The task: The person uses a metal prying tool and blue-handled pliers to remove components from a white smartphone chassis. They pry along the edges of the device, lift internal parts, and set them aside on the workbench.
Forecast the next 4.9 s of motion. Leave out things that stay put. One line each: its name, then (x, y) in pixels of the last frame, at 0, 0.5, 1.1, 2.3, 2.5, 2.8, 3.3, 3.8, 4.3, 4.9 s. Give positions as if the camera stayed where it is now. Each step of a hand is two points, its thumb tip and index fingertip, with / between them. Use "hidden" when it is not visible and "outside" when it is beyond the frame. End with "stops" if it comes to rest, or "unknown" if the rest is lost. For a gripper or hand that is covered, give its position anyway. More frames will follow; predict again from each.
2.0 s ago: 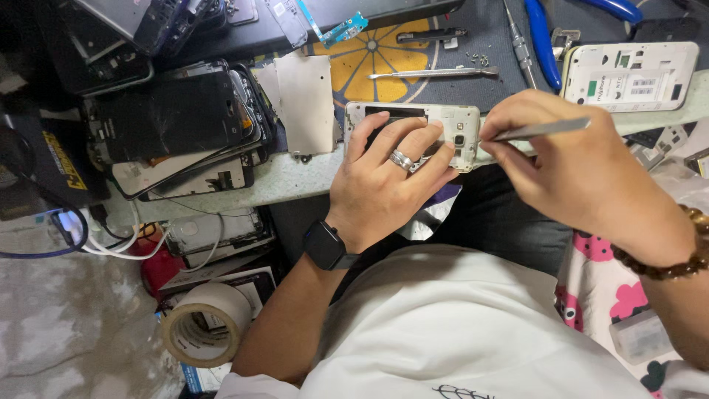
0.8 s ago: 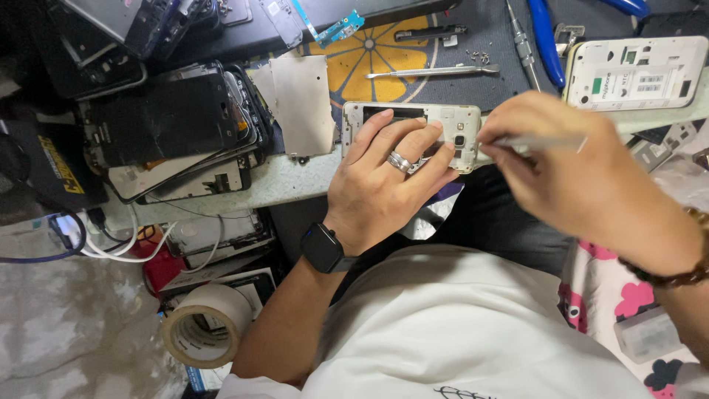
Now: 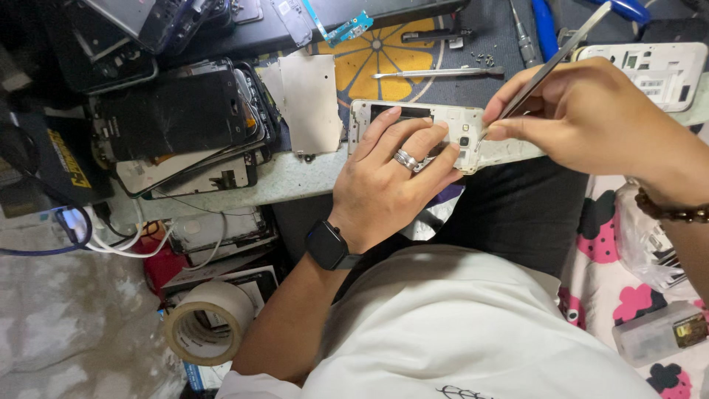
metal tweezers-style prying tool: (548, 69) (551, 141) (506, 122) (581, 149) (560, 151) (504, 163) (561, 155) (582, 159) (553, 165) (580, 174)
right hand: (494, 132)/(495, 118) (496, 150)/(503, 134) (487, 145)/(478, 130) (522, 164)/(515, 144) (516, 167)/(511, 147) (506, 173)/(491, 157) (517, 152)/(513, 143) (521, 154)/(517, 144) (512, 158)/(508, 151) (512, 163)/(511, 151)

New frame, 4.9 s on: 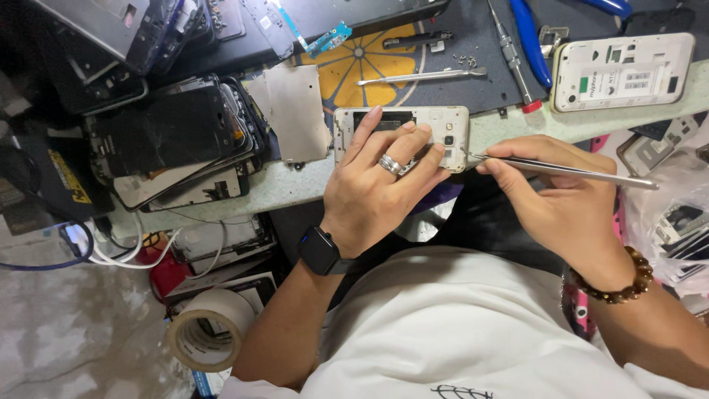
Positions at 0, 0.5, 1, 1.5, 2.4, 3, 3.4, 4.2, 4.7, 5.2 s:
white smartphone chassis: (401, 139) (401, 139) (402, 139) (402, 138) (409, 138) (414, 138) (414, 138) (399, 146) (415, 142) (440, 125)
metal tweezers-style prying tool: (563, 171) (556, 181) (556, 181) (569, 164) (611, 173) (599, 178) (601, 195) (499, 158) (504, 153) (532, 114)
left hand: (440, 173)/(439, 149) (442, 174)/(439, 148) (441, 175)/(438, 149) (441, 175)/(440, 149) (473, 156)/(468, 142) (484, 75)/(460, 67) (403, 93)/(396, 88) (407, 185)/(400, 176) (428, 179)/(418, 162) (433, 142)/(428, 123)
right hand: (496, 163)/(494, 150) (488, 169)/(495, 150) (489, 166)/(495, 149) (503, 154)/(498, 150) (536, 156)/(537, 150) (529, 163)/(529, 152) (533, 160)/(534, 151) (477, 167)/(473, 158) (470, 169)/(484, 132) (482, 126)/(499, 106)

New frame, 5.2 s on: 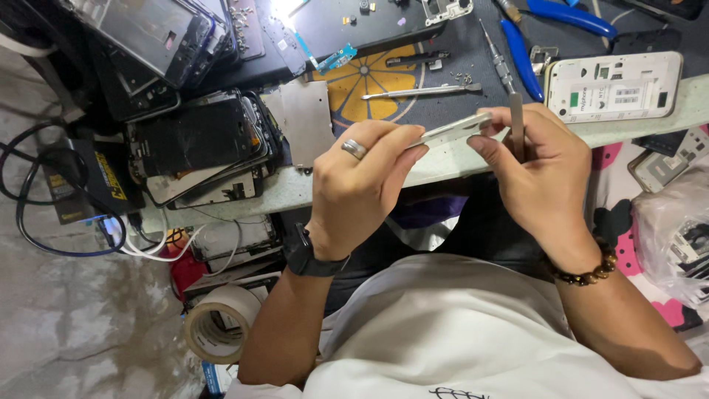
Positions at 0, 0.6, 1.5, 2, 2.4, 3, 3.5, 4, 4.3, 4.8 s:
white smartphone chassis: (432, 135) (415, 168) (418, 170) (416, 169) (414, 167) (415, 169) (412, 170) (407, 172) (413, 169) (413, 169)
metal tweezers-style prying tool: (517, 127) (600, 131) (515, 114) (519, 157) (520, 198) (567, 161) (463, 132) (439, 131) (472, 88) (452, 118)
small square silver phone component: hidden hidden hidden hidden hidden hidden (444, 139) (448, 137) (459, 114) (479, 72)
left hand: (422, 148)/(416, 130) (418, 198)/(424, 185) (428, 206)/(428, 177) (430, 202)/(432, 162) (431, 200)/(439, 152) (426, 204)/(433, 152) (431, 203)/(425, 142) (428, 201)/(425, 152) (427, 202)/(427, 156) (425, 202)/(426, 168)
right hand: (473, 138)/(487, 120) (579, 122)/(541, 143) (469, 136)/(478, 124) (476, 146)/(489, 142) (481, 173)/(496, 166) (527, 149)/(534, 146) (452, 146)/(453, 126) (449, 135)/(451, 134) (473, 95)/(482, 98) (475, 111)/(471, 108)

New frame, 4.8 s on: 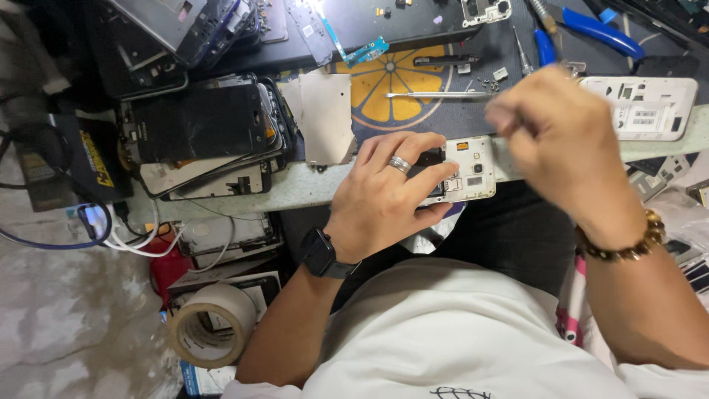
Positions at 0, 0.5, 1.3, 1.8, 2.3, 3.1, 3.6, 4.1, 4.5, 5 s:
white smartphone chassis: (433, 171) (434, 174) (436, 174) (439, 174) (454, 163) (415, 125) (413, 126) (445, 107) (461, 120) (469, 130)
metal tweezers-style prying tool: (477, 120) (456, 149) (452, 155) (466, 131) (502, 103) (545, 64) (555, 44) (563, 25) stops
left hand: (444, 206)/(451, 172) (444, 205)/(451, 172) (445, 208)/(453, 174) (446, 208)/(460, 171) (443, 185)/(466, 166) (378, 136)/(385, 98) (376, 136)/(382, 98) (409, 134)/(406, 91) (430, 140)/(435, 109) (439, 153)/(440, 106)
right hand: (503, 115)/(500, 111) (469, 152)/(469, 144) (464, 154)/(475, 143) (468, 136)/(472, 129) (504, 128)/(504, 100) (549, 109)/(544, 93) (605, 25)/(587, 13) (480, 143)/(481, 120) (478, 137)/(477, 128) (482, 126)/(472, 119)

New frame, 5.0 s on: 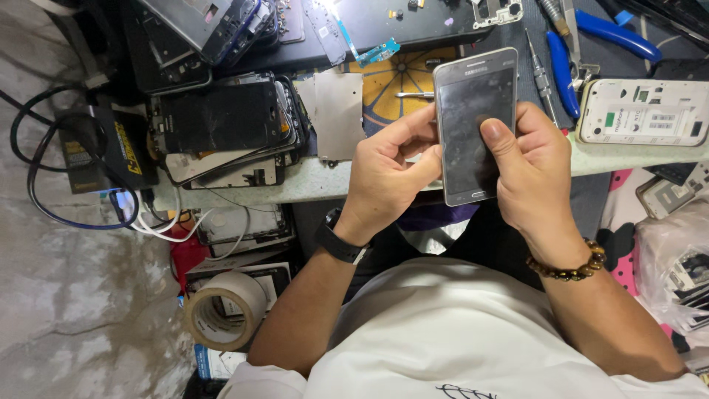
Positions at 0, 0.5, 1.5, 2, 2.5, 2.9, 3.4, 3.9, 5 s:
white smartphone chassis: (475, 126) (479, 132) (475, 148) (477, 149) (484, 145) (479, 145) (478, 138) (465, 166) (432, 126)
metal tweezers-style prying tool: (569, 27) (569, 27) (569, 27) (569, 27) (569, 27) (569, 27) (569, 27) (569, 27) (575, 11)
left hand: (445, 149)/(448, 103) (443, 157)/(442, 94) (432, 142)/(433, 90) (433, 132)/(441, 94) (451, 168)/(442, 87) (443, 168)/(427, 83) (450, 170)/(424, 94) (445, 169)/(464, 154) (453, 162)/(425, 115)
right hand: (488, 123)/(480, 117) (500, 123)/(489, 131) (510, 131)/(492, 144) (509, 130)/(494, 146) (522, 121)/(504, 147) (516, 118)/(500, 144) (507, 120)/(490, 127) (494, 142)/(472, 141) (571, 55)/(591, 53)

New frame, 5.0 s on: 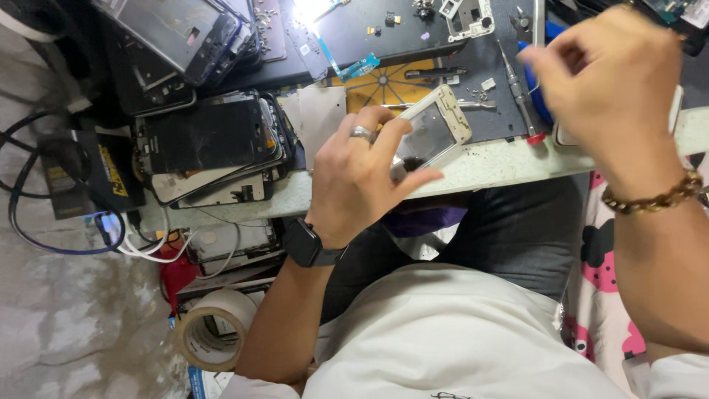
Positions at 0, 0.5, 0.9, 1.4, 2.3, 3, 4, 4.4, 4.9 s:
metal tweezers-style prying tool: (538, 28) (547, 26) (555, 23) stops
blue-handled pliers: (543, 67) (543, 67) (550, 51) (644, 33) (589, 54) (530, 181) (520, 152) (516, 162) (531, 158)
left hand: (435, 173)/(405, 129) (422, 179)/(408, 133) (424, 186)/(413, 144) (425, 187)/(414, 145) (424, 185)/(418, 146) (434, 180)/(428, 142) stops
right hand: (540, 67)/(559, 63) (589, 45)/(597, 45) (525, 83)/(552, 89) (654, 64)/(638, 70) (638, 56)/(590, 65) (512, 209)/(504, 168) (515, 191)/(502, 156) (510, 193)/(505, 157) (518, 184)/(522, 146)

